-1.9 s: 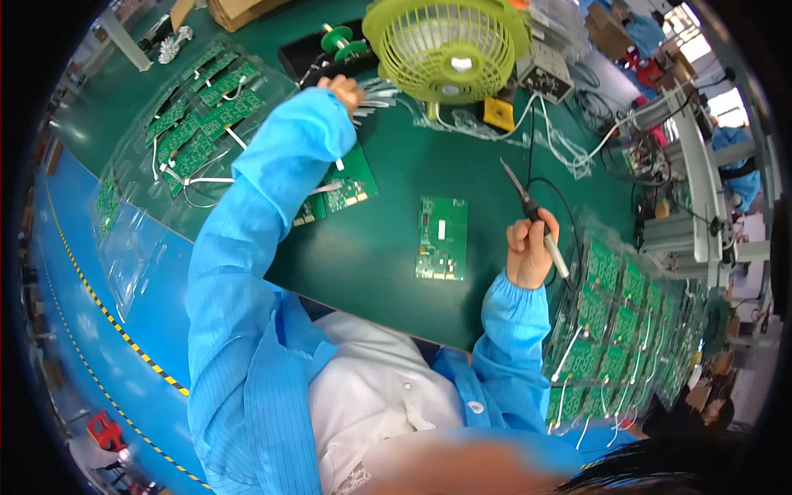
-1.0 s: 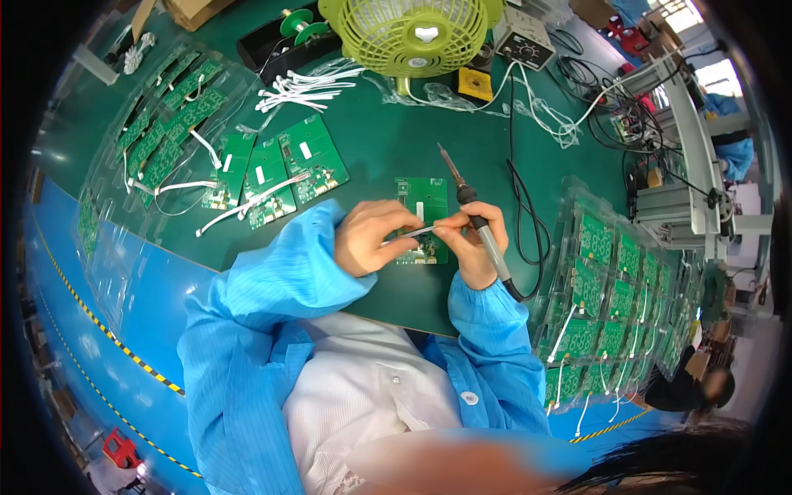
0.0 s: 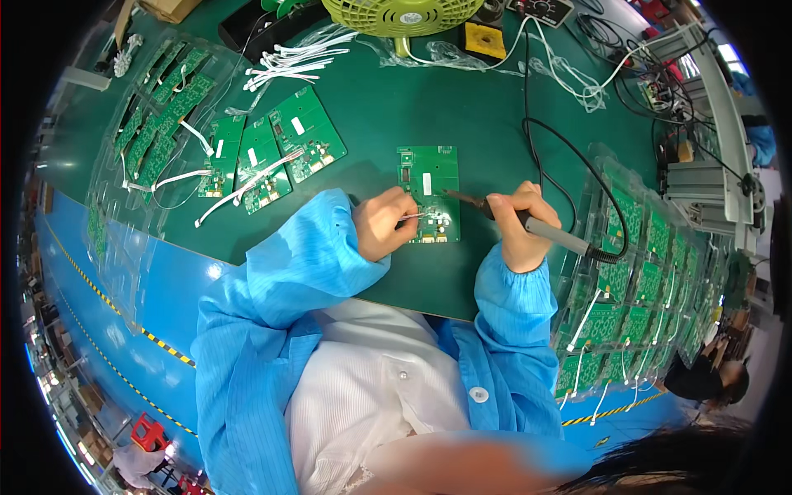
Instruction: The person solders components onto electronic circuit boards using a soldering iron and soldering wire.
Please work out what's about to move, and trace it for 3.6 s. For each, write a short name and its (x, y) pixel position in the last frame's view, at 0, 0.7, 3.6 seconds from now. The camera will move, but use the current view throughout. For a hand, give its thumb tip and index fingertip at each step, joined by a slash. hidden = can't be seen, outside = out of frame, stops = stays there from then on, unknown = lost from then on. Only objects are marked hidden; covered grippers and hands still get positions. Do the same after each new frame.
soldering iron with grey handle: (517, 219) (501, 225) (496, 226)
right hand: (483, 202)/(497, 205) (472, 206)/(491, 220) (468, 207)/(487, 222)

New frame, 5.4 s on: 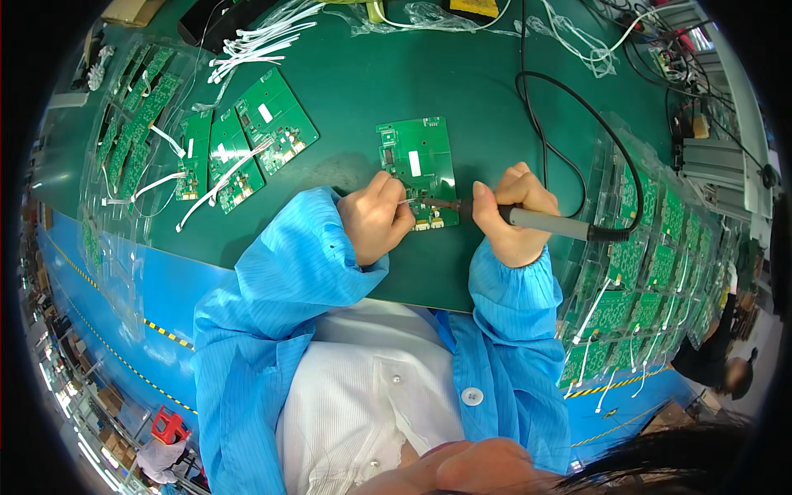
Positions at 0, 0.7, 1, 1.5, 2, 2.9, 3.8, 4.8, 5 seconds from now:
soldering iron with grey handle: (507, 215) (509, 211) (510, 211) (504, 210) (503, 214) (490, 216) (510, 216) (499, 221) (495, 221)
white ribbon cable: (403, 202) (395, 202) (386, 199) (391, 200) stops
right hand: (475, 189)/(496, 206) (480, 185)/(504, 204) (483, 185)/(506, 205) (480, 187)/(501, 203) (477, 188)/(498, 206) (458, 195)/(479, 210) (484, 188)/(505, 206) (462, 194)/(485, 212) (460, 196)/(482, 213)

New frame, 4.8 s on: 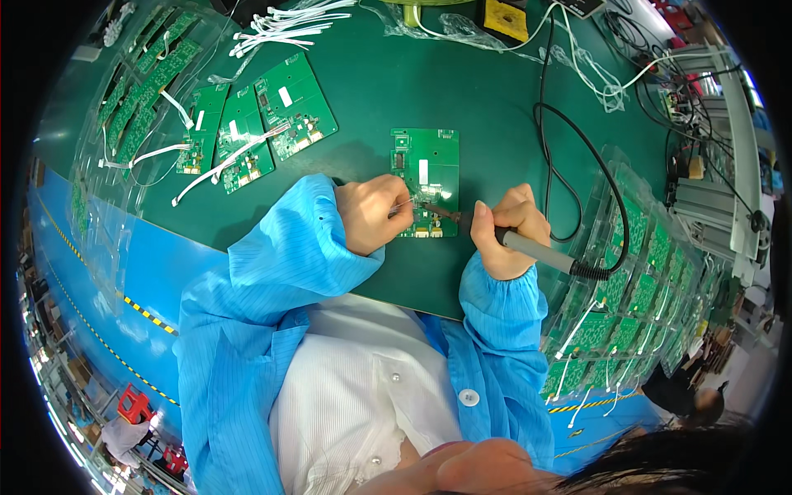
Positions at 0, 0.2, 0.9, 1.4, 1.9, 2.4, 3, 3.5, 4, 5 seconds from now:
soldering iron with grey handle: (505, 236) (502, 236) (497, 235) (508, 236) (513, 235) (502, 235) (494, 233) (499, 230) (539, 218) (581, 39)
white ribbon cable: (400, 207) (400, 205) (402, 205) (403, 206) (404, 202) (399, 206) (402, 205) (404, 201) (374, 208) (315, 222)
left hand: (399, 206)/(396, 202) (398, 205)/(396, 203) (399, 204)/(397, 202) (400, 204)/(398, 203) (399, 206)/(398, 201) (400, 208)/(397, 204) (399, 204)/(398, 201) (399, 201)/(396, 200) (406, 203)/(401, 203) (365, 254)/(360, 242)
right hand: (473, 207)/(494, 226) (471, 208)/(491, 227) (466, 206)/(485, 225) (477, 206)/(497, 225) (484, 204)/(504, 224) (473, 204)/(493, 224) (466, 205)/(485, 221) (473, 202)/(492, 220) (557, 190)/(555, 207) (555, 10)/(556, 8)

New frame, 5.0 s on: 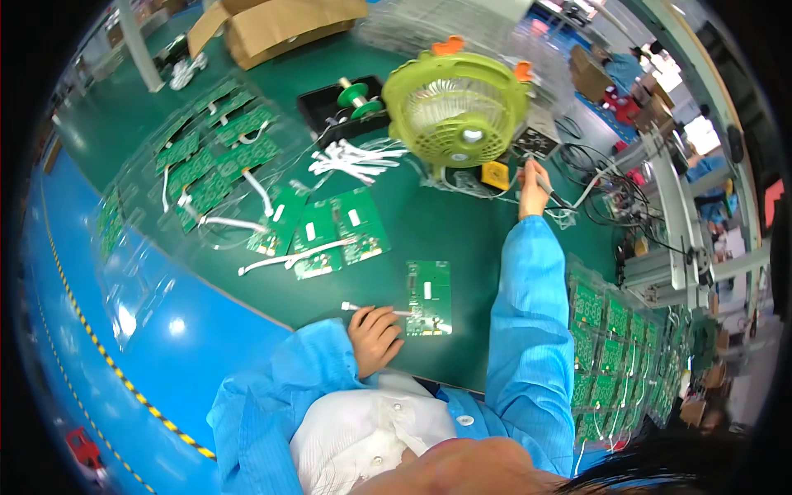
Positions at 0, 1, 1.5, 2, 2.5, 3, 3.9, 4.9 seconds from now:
white ribbon cable: (376, 309) (401, 322) (401, 322) (401, 322) (401, 322) (401, 322) (425, 299) (454, 287)
green circuit board: (429, 297) (456, 295) (443, 307) (417, 301) (417, 301) (417, 301) (473, 286) (485, 273)
green circuit board: (358, 225) (358, 225) (408, 276) (387, 256) (389, 253) (398, 251) (248, 107) (139, 175)
green circuit board: (316, 239) (316, 239) (316, 239) (366, 242) (360, 235) (385, 237) (253, 180) (147, 182)
left hand: (401, 341)/(400, 331) (364, 257)/(347, 213) (407, 326)/(408, 284) (370, 296)/(376, 252) (341, 276)/(360, 256) (369, 261)/(394, 251) (206, 154)/(217, 161) (149, 182)/(134, 174)
right hand: (530, 164)/(530, 160) (466, 261)/(471, 257) (431, 269)/(435, 267) (411, 255)/(415, 256) (410, 255)/(416, 256) (423, 247)/(426, 249) (467, 246)/(462, 249) (487, 247)/(484, 252)

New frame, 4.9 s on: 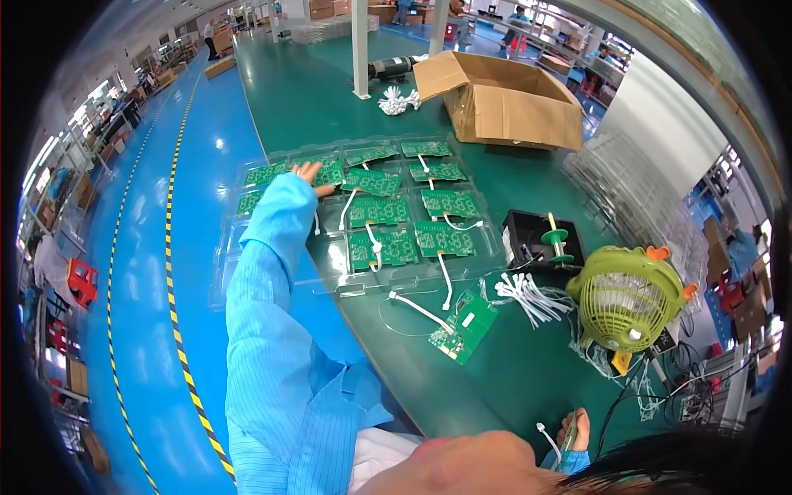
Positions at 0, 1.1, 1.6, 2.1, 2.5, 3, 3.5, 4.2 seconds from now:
white ribbon cable: (551, 442) (547, 442) (539, 441) (528, 436) (483, 417) (415, 379) (312, 222) (344, 247)
green circuit board: (569, 436) (563, 448) (557, 451) (550, 449) (530, 426) (468, 357) (308, 191) (321, 211)
left hand: (326, 182)/(314, 162) (323, 190)/(324, 173) (321, 195)/(324, 185) (313, 194)/(319, 185) (450, 261)/(472, 234) (443, 332)/(447, 321) (288, 206)/(289, 202) (282, 206)/(278, 190)
right hand: (584, 416)/(578, 418) (584, 416)/(578, 417) (580, 418)/(573, 421) (577, 419)/(569, 419) (560, 392)/(564, 386) (537, 356)/(537, 349) (531, 361)/(529, 360) (528, 364)/(527, 362)

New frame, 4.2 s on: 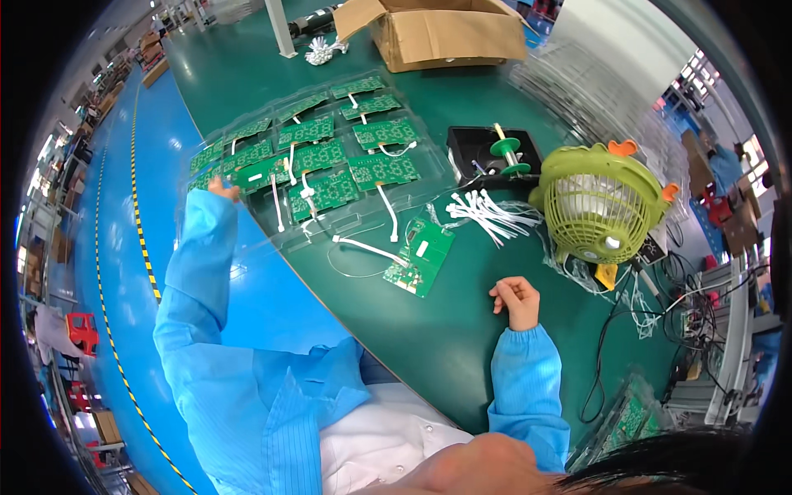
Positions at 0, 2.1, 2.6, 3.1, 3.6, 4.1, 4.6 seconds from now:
green circuit board: (420, 256) (420, 256) (420, 256) (420, 256) (420, 256) (420, 256) (451, 347)
thin solder wire: (339, 272) (466, 139) (467, 148) (478, 145) (487, 200) (429, 211) (360, 292)
left hand: (227, 182)/(220, 168) (463, 138)/(464, 133) (457, 152)/(464, 143) (474, 163)/(490, 150) (483, 207)/(483, 204) (423, 239)/(431, 222) (425, 387)/(442, 361)
right hand: (501, 285)/(498, 283) (505, 277)/(504, 275) (507, 276)/(506, 274) (504, 276)/(503, 275) (503, 273)/(501, 272) (512, 274)/(509, 272) (510, 273)/(508, 270)

